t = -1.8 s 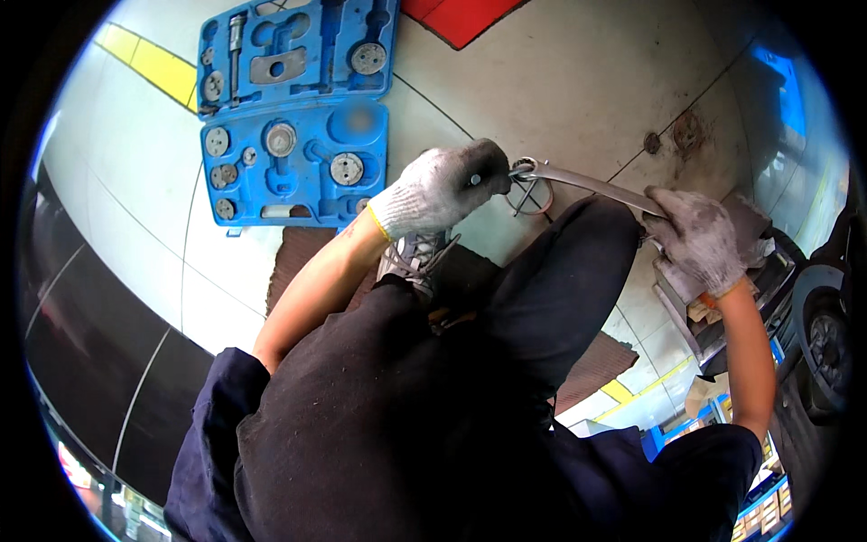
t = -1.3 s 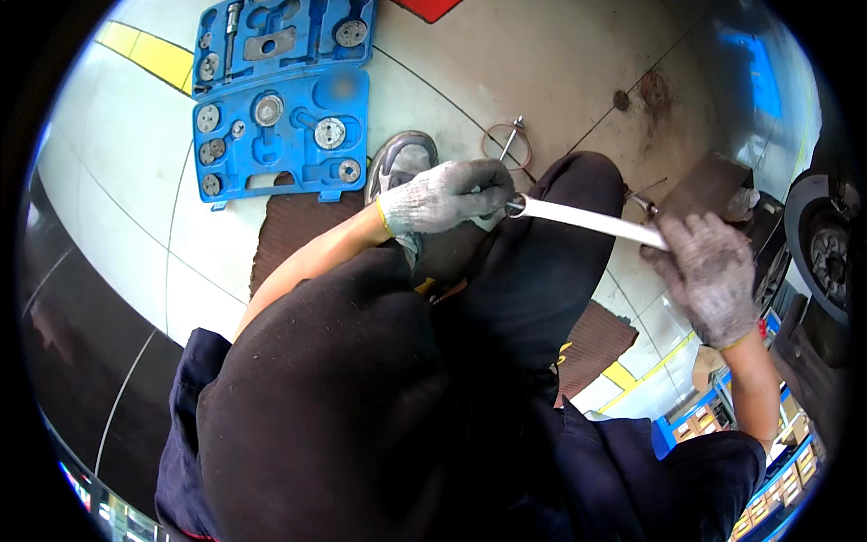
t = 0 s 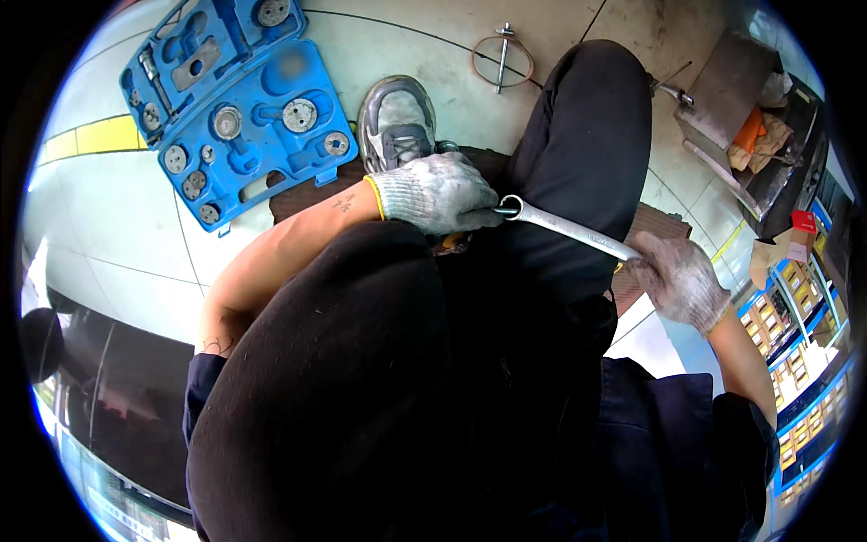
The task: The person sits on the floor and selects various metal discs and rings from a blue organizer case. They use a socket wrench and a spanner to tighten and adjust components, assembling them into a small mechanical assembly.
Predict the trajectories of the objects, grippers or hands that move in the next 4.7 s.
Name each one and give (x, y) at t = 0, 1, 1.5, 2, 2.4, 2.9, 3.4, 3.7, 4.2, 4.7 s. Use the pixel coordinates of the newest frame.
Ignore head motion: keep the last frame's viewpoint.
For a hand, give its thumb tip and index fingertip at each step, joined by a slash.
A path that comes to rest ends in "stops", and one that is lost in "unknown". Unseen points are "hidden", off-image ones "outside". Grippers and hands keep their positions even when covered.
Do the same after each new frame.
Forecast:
silver combination spanner: (583, 234) (607, 201) (611, 202) (593, 220) (614, 208) (629, 204) (611, 216) (600, 219) (594, 221) (577, 205)
T-handle caliper wind-back screw tool: (477, 210) (489, 179) (484, 171) (465, 189) (482, 188) (479, 172) (472, 178) (464, 184) (463, 182) (457, 182)
left hand: (488, 219)/(480, 212) (483, 173)/(506, 150) (499, 182)/(504, 162) (487, 213)/(478, 212) (498, 197)/(506, 187) (518, 183)/(516, 168) (513, 204)/(517, 190) (491, 221)/(499, 207) (487, 222)/(492, 210) (475, 216)/(465, 204)
right hand: (635, 266)/(640, 254) (663, 246)/(673, 223) (673, 240)/(674, 221) (655, 247)/(650, 233) (674, 246)/(673, 226) (683, 252)/(687, 234) (663, 250)/(675, 240) (644, 238)/(660, 227) (625, 233)/(646, 225) (619, 220)/(644, 213)

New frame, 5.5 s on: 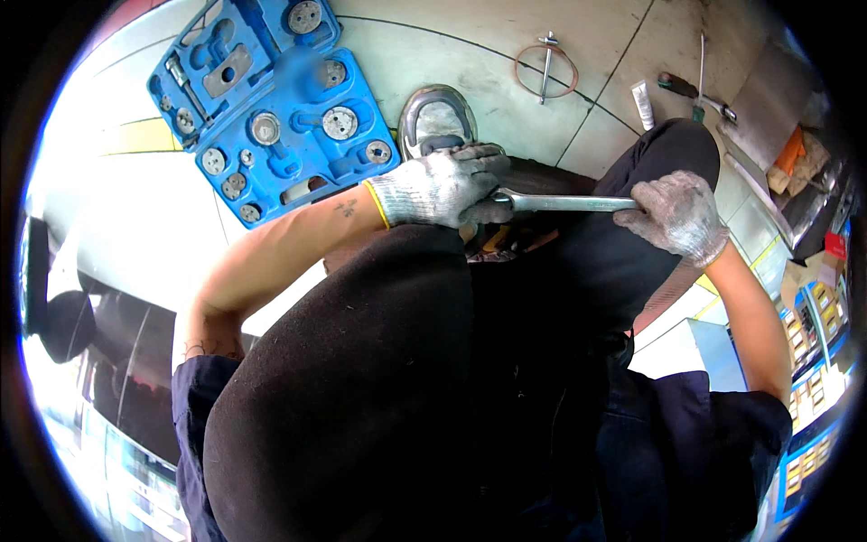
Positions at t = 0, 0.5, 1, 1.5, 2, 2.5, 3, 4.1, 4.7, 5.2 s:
silver combination spanner: (585, 203) (580, 197) (583, 192) (584, 211) (565, 219) (568, 224) (567, 224) (560, 232) (548, 242) (548, 244)
T-handle caliper wind-back screw tool: (484, 183) (483, 167) (481, 164) (480, 182) (482, 181) (483, 173) (480, 173) (483, 176) (476, 172) (499, 148)
left hand: (497, 218)/(506, 173) (460, 192)/(474, 161) (472, 184)/(467, 153) (464, 195)/(500, 144) (466, 206)/(487, 184) (469, 202)/(485, 180) (463, 208)/(482, 183) (481, 209)/(501, 176) (469, 219)/(487, 194) (488, 208)/(499, 193)
right hand: (624, 218)/(649, 207) (620, 223)/(642, 213) (621, 214)/(640, 204) (621, 226)/(646, 215) (602, 238)/(624, 230) (602, 250)/(626, 246) (592, 248)/(622, 246) (588, 256)/(614, 257) (573, 264)/(580, 254) (573, 279)/(578, 268)

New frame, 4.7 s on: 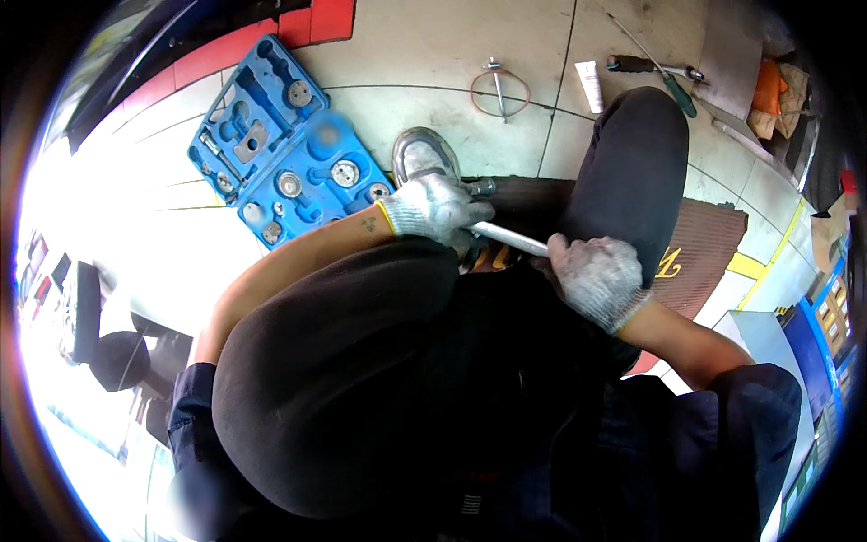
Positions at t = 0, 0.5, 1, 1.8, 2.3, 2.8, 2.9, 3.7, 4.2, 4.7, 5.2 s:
silver combination spanner: (531, 245) (538, 250) (532, 227) (513, 209) (487, 122) (435, 62) (443, 67) stops
T-handle caliper wind-back screw tool: (467, 196) (482, 171) (472, 162) (380, 212) (311, 256) (366, 207) (371, 212) (403, 205) (406, 187) (411, 183) (276, 101)
left hand: (468, 238)/(482, 214) (484, 226)/(491, 212) (494, 218)/(491, 199) (389, 163)/(413, 172) (250, 198)/(319, 191) (294, 175)/(322, 144) (309, 184)/(328, 150) (348, 180)/(364, 174) (363, 179)/(379, 177) (385, 190)/(390, 181) (271, 129)/(279, 122)
right hand: (561, 262)/(568, 253) (568, 278)/(572, 268) (554, 249)/(580, 251) (560, 211)/(562, 195) (500, 119)/(507, 122) (452, 103)/(447, 69) (426, 169)/(406, 137) (428, 206)/(418, 188) (424, 191)/(425, 174) (425, 188)/(422, 171) (416, 111)/(395, 71)

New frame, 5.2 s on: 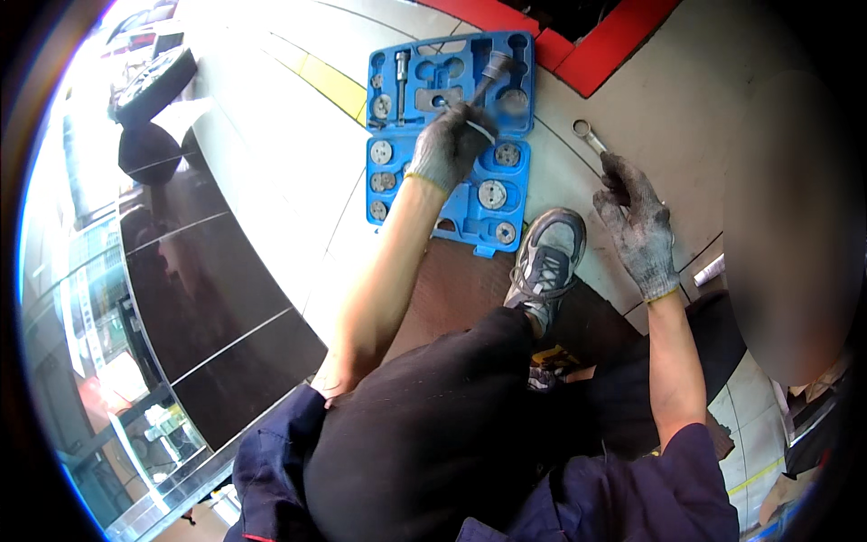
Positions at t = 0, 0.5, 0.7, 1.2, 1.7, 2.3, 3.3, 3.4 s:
silver combination spanner: (623, 180) (623, 180) (623, 180) (623, 180) (623, 180) (623, 180) (651, 177) (647, 174)
T-handle caliper wind-back screw tool: (484, 89) (455, 82) (473, 81) (478, 82) (483, 90) (436, 161) stops
blue organizer case with metal discs: (448, 135) (448, 135) (448, 135) (448, 135) (448, 135) (448, 135) (392, 173) (388, 174)
left hand: (458, 106)/(468, 107) (450, 106)/(458, 102) (467, 101)/(476, 103) (455, 110)/(459, 102) (461, 139)/(466, 119) (425, 161)/(403, 136) (300, 217)/(311, 216) (294, 209)/(307, 202)
right hand: (593, 201)/(603, 158) (583, 203)/(586, 170) (561, 211)/(561, 181) (523, 149)/(525, 129) (507, 145)/(506, 121) (573, 184)/(585, 146) (634, 221)/(650, 203) (637, 229)/(649, 208)

